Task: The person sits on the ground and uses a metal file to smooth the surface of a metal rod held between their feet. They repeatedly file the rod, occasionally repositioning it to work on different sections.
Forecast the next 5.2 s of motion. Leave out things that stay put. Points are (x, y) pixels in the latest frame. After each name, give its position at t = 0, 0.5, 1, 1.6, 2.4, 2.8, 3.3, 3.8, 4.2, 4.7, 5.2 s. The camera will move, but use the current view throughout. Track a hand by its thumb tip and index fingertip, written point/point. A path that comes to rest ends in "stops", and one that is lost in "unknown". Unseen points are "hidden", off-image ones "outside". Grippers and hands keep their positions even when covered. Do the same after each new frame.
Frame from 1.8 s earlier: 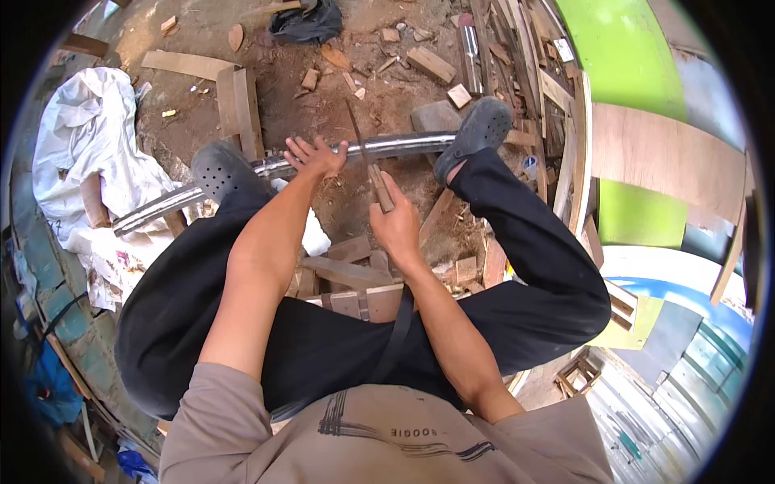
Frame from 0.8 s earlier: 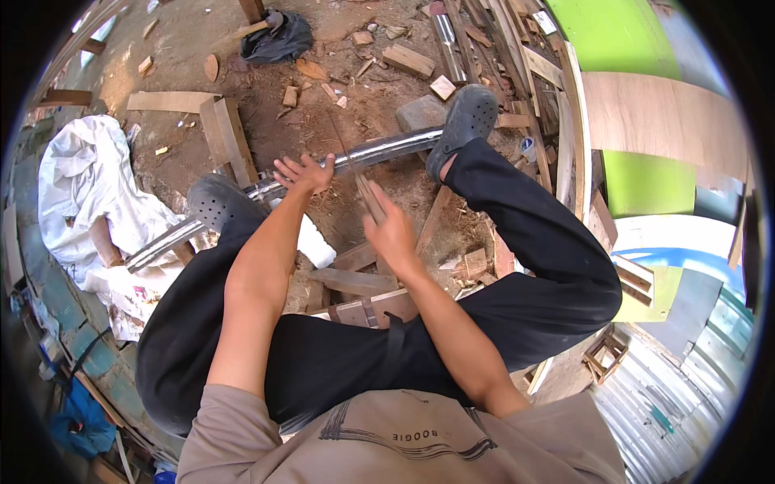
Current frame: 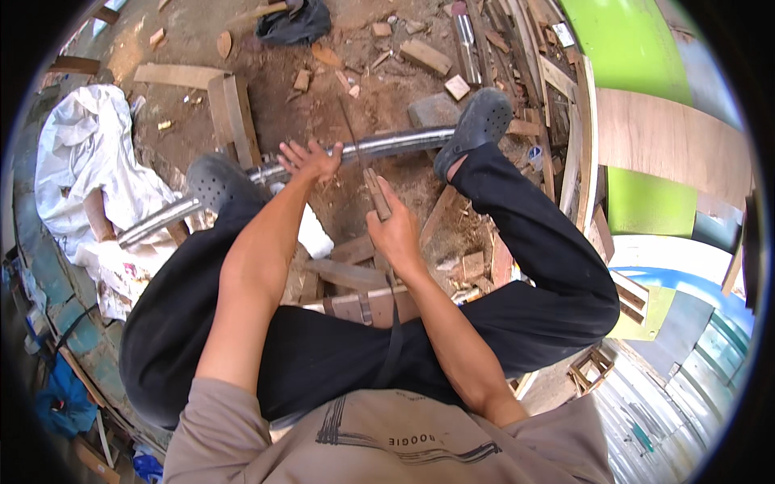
hand saw with wooden handle: (366, 169) (373, 227) (371, 173) (449, 232) (423, 241) (421, 240) (424, 236) (425, 229) (432, 239) (429, 221) (421, 220)
left hand: (343, 146)/(307, 142) (332, 147)/(296, 145) (344, 144)/(311, 140) (336, 143)/(315, 135) (332, 140)/(325, 136) (318, 144)/(312, 142) (316, 98)/(315, 104) (357, 137)/(350, 133) (357, 135)/(351, 131) (358, 133)/(352, 132) (340, 134)/(331, 134)
right hand: (376, 217)/(383, 181) (383, 278)/(392, 236) (385, 213)/(391, 178) (451, 287)/(471, 250) (416, 292)/(441, 240) (415, 288)/(437, 243) (422, 284)/(440, 243) (429, 278)/(444, 245) (430, 290)/(446, 249) (434, 290)/(434, 246) (436, 285)/(424, 249)

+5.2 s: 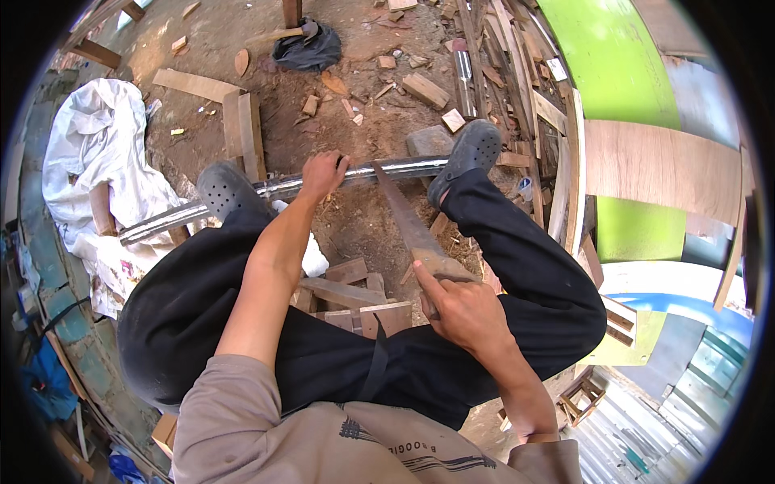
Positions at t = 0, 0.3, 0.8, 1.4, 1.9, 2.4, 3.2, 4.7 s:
hand saw with wooden handle: (418, 238) (415, 239) (416, 239) (417, 238) (413, 220) (422, 228) (428, 232) (400, 212)
left hand: (348, 158)/(339, 159) (349, 159)/(341, 161) (351, 158)/(342, 162) (352, 158)/(342, 161) (353, 158)/(343, 160) (351, 153)/(343, 156) (371, 158)/(365, 157) (355, 115)/(347, 116)
right hand: (428, 300)/(420, 265) (434, 307)/(417, 269) (435, 304)/(415, 267) (433, 303)/(416, 265) (425, 276)/(415, 239) (442, 251)/(452, 235) (445, 259)/(448, 243) (427, 223)/(421, 216)

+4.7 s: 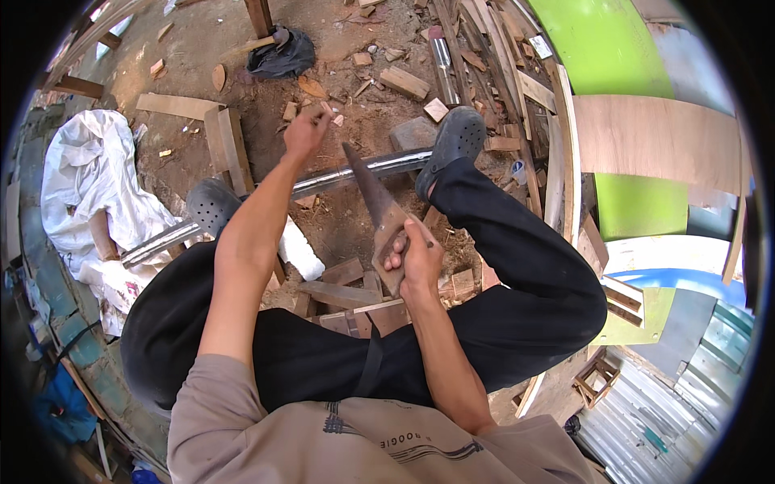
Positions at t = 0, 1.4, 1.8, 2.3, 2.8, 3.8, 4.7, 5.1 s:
hand saw with wooden handle: (383, 212) (428, 227) (424, 226) (425, 226) (379, 246) (356, 219) (352, 214) (348, 195)
long chrome-covered wooden rail: (298, 188) (298, 188) (298, 188) (298, 188) (298, 188) (287, 190) stops
left hand: (332, 117)/(325, 119) (359, 136)/(351, 148) (351, 109)/(336, 102) (361, 234)/(364, 205) (352, 218)/(346, 211) (332, 212)/(317, 164) (328, 213)/(315, 163) unknown
right hand: (410, 221)/(405, 213) (446, 268)/(448, 246) (437, 263)/(439, 242) (426, 271)/(436, 242) (385, 294)/(399, 252) (358, 253)/(369, 217) (358, 252)/(363, 212) (356, 238)/(362, 197)

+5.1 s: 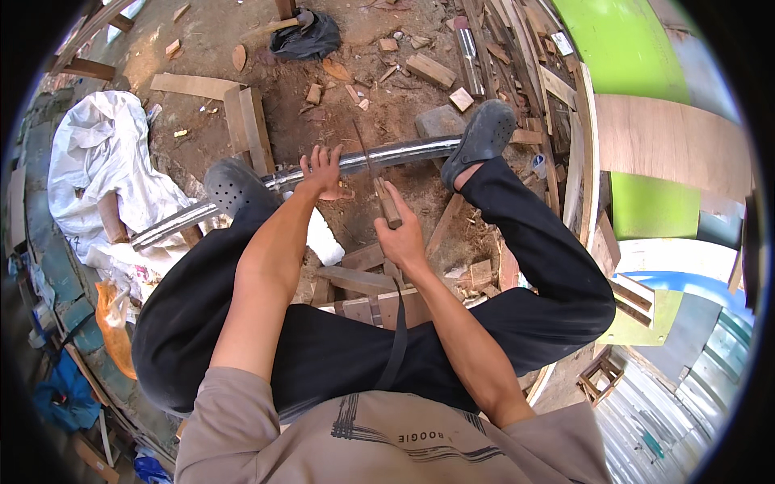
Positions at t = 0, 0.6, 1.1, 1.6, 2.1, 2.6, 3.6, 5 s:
hand saw with wooden handle: (375, 181) (372, 181) (384, 218) (382, 227) (386, 238) (386, 225) (427, 251) (434, 223)
right hand: (382, 225)/(389, 184) (379, 221)/(384, 183) (383, 250)/(391, 212) (385, 259)/(392, 216) (393, 270)/(395, 230) (393, 266)/(398, 224) (434, 299)/(443, 257) (452, 255)/(458, 224)

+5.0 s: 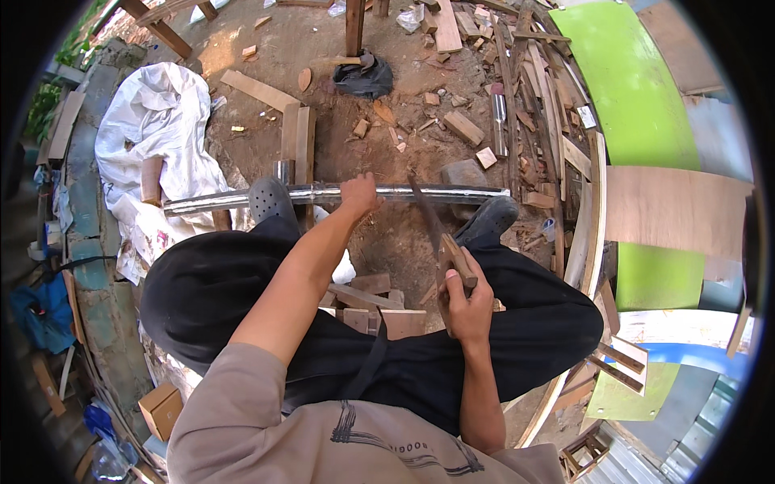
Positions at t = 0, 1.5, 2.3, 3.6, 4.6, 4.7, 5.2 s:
hand saw with wooden handle: (441, 242) (425, 243) (408, 242) (401, 224) (406, 240) (408, 214) (404, 227)
left hand: (384, 206)/(368, 177) (384, 211)/(370, 185) (375, 216)/(365, 189) stops
right hand: (451, 270)/(462, 248) (422, 283)/(441, 257) (406, 278)/(421, 249) (403, 250)/(415, 226) (404, 261)/(414, 233) (405, 249)/(415, 225) (404, 250)/(414, 225)

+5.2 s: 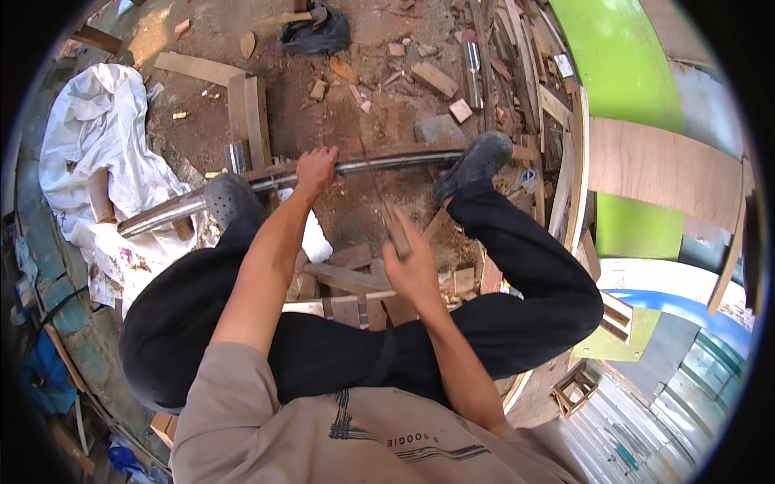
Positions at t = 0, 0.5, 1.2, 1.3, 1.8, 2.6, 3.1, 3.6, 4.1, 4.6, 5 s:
hand saw with wooden handle: (385, 208) (391, 199) (392, 213) (379, 175) (380, 187) (379, 194) (398, 234) (395, 221) (380, 169) (384, 199) (378, 188)
right hand: (388, 235)/(395, 203) (396, 237)/(400, 205) (398, 246)/(404, 212) (390, 218)/(395, 190) (387, 222)/(392, 191) (386, 230)/(394, 201) (399, 268)/(408, 226) (394, 251)/(404, 212) (387, 217)/(395, 187) (390, 233)/(395, 201) (384, 219)/(393, 189)

